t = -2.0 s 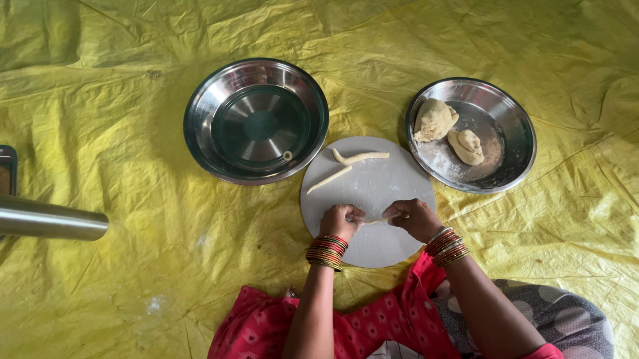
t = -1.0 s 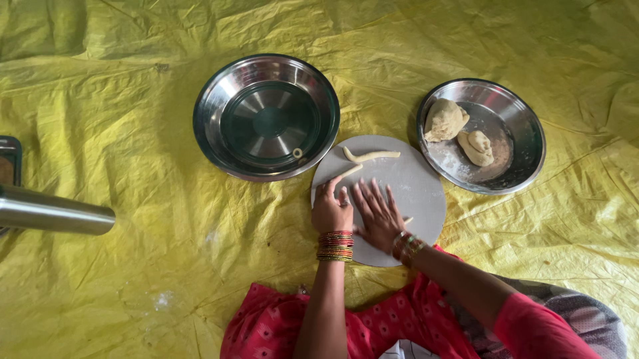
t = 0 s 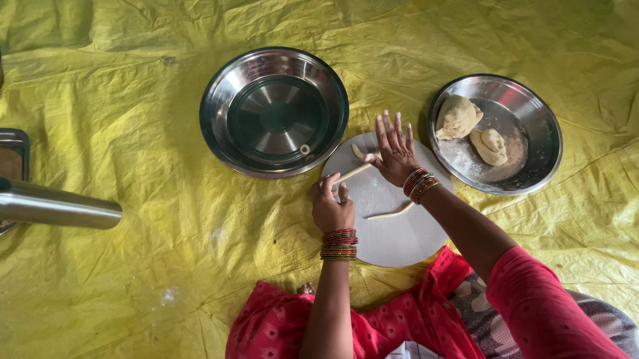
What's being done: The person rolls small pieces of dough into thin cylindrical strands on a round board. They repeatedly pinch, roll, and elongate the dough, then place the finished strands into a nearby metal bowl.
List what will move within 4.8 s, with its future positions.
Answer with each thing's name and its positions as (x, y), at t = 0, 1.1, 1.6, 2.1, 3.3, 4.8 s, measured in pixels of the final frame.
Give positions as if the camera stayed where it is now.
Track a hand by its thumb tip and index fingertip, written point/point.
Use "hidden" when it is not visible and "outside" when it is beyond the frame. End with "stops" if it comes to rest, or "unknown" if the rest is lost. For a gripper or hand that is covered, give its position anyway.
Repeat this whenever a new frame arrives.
thin dough strand / small ring: (390, 213) hidden hidden (391, 214) (382, 196) (383, 202)
left hand: (343, 185)/(337, 173) (347, 187)/(339, 176) (349, 188)/(341, 177) (365, 209)/(364, 200) (375, 195)/(373, 186) (364, 201)/(377, 177)
right hand: (364, 158)/(379, 118) (364, 224)/(372, 183) (362, 222)/(370, 182) (406, 185)/(419, 158) (391, 206)/(384, 201) (396, 204)/(385, 201)

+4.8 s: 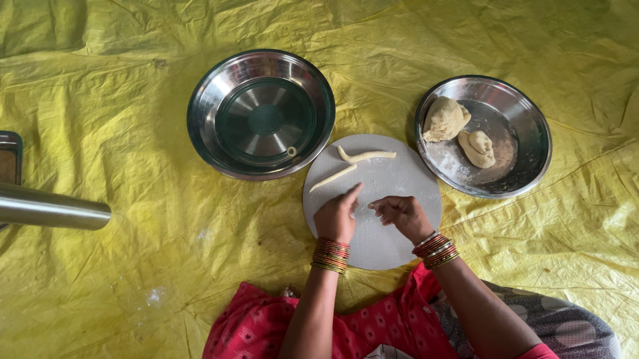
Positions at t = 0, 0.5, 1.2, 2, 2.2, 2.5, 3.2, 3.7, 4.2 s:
thin dough strand / small ring: (367, 206) (358, 198) (367, 202) (369, 200) (345, 166) (302, 146) (297, 147) stops
left hand: (349, 205)/(361, 181) (361, 201)/(352, 185) (367, 206)/(360, 185) (340, 194)/(337, 185) (325, 189)/(318, 180) (321, 186)/(312, 176) (317, 188)/(314, 175) (350, 202)/(351, 190) (372, 215)/(372, 213)
right hand: (382, 208)/(372, 205) (386, 207)/(384, 199) (379, 201)/(375, 190) (376, 198)/(369, 196) (351, 165)/(351, 167) (306, 136)/(304, 138) (349, 150)/(351, 140) (397, 219)/(397, 211) (395, 208)/(389, 204)

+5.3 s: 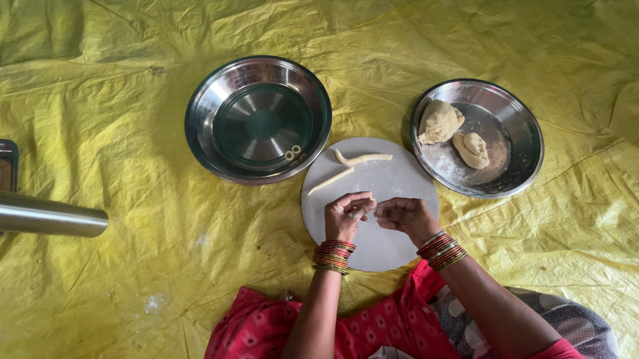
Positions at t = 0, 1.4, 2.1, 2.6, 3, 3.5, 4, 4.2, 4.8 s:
short dough strand / small ring: (372, 203) (361, 200) (368, 201) (367, 202) (368, 206) (368, 206) (353, 156) (313, 132) (304, 140)
left hand: (373, 202)/(370, 194) (362, 198)/(358, 189) (371, 204)/(365, 190) (363, 198)/(363, 186) (364, 203)/(361, 191) (367, 208)/(361, 194) (354, 204)/(344, 195) (358, 210)/(348, 205) (355, 208)/(347, 206)
right hand: (385, 211)/(379, 209) (390, 200)/(386, 199) (384, 207)/(384, 200) (380, 194)/(366, 198) (379, 199)/(367, 200) (379, 204)/(368, 201) (364, 153)/(366, 155) (319, 129)/(316, 126) (307, 131)/(303, 131)

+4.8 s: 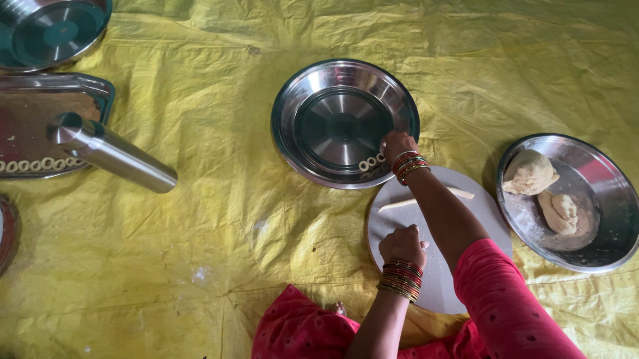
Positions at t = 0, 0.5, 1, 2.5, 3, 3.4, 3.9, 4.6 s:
straight thick dough strand: (401, 203) (401, 203) (403, 207) (452, 224) (447, 226) (429, 262) (432, 249) (446, 243)
left hand: (424, 242)/(414, 237) (424, 242)/(415, 239) (419, 244)/(412, 238) (403, 248)/(393, 214) (399, 232)/(392, 215) (399, 237)/(390, 215) (417, 249)/(418, 244) (436, 251)/(437, 242)
right hand: (386, 148)/(381, 147) (410, 147)/(405, 142) (417, 207)/(416, 196) (439, 196)/(479, 169) (440, 200)/(477, 173) (417, 272)/(430, 235) (441, 258)/(441, 248) (456, 241)/(449, 225)

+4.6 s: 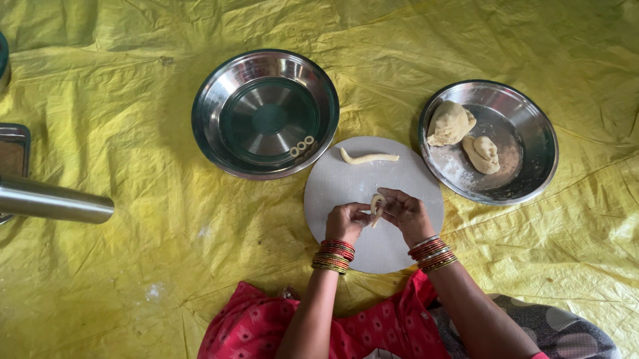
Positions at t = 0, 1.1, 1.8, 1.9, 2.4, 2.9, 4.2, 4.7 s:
straight thick dough strand: (377, 207) (374, 208) (373, 222) (371, 224) (361, 239) (365, 229) (385, 218) (394, 213)
left hand: (371, 217)/(372, 208) (362, 212)/(369, 201) (360, 210)/(364, 202) (347, 207)/(344, 189) (330, 223)/(319, 193) (328, 210)/(317, 186) (319, 209)/(315, 188) (320, 214)/(313, 189)
right hand: (385, 203)/(378, 191) (376, 216)/(377, 203) (380, 229)/(387, 215) (375, 214)/(390, 194) (334, 228)/(354, 194) (342, 220)/(365, 191) (359, 212)/(391, 187) (368, 199)/(405, 176)

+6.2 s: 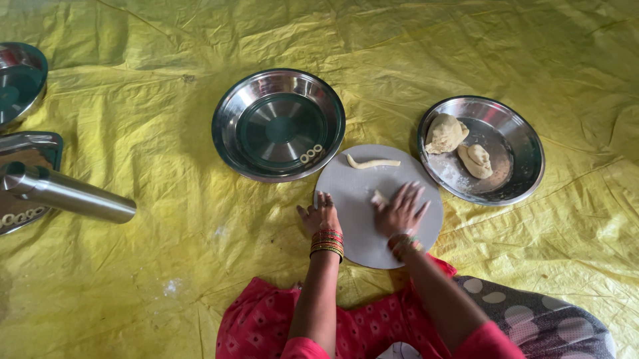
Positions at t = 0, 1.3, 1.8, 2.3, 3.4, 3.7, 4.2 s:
straight thick dough strand: (392, 206) (377, 215) (383, 208) (381, 220) (379, 225) (375, 223) (376, 216)
left hand: (326, 211)/(324, 192) (330, 222)/(326, 189) (326, 208)/(325, 191) (340, 224)/(323, 190) (340, 205)/(323, 186) stops
right hand: (374, 197)/(408, 183) (389, 214)/(389, 205) (339, 192)/(362, 163) (339, 229)/(356, 195) (367, 188)/(384, 152) (354, 209)/(369, 173) (358, 204)/(374, 166)

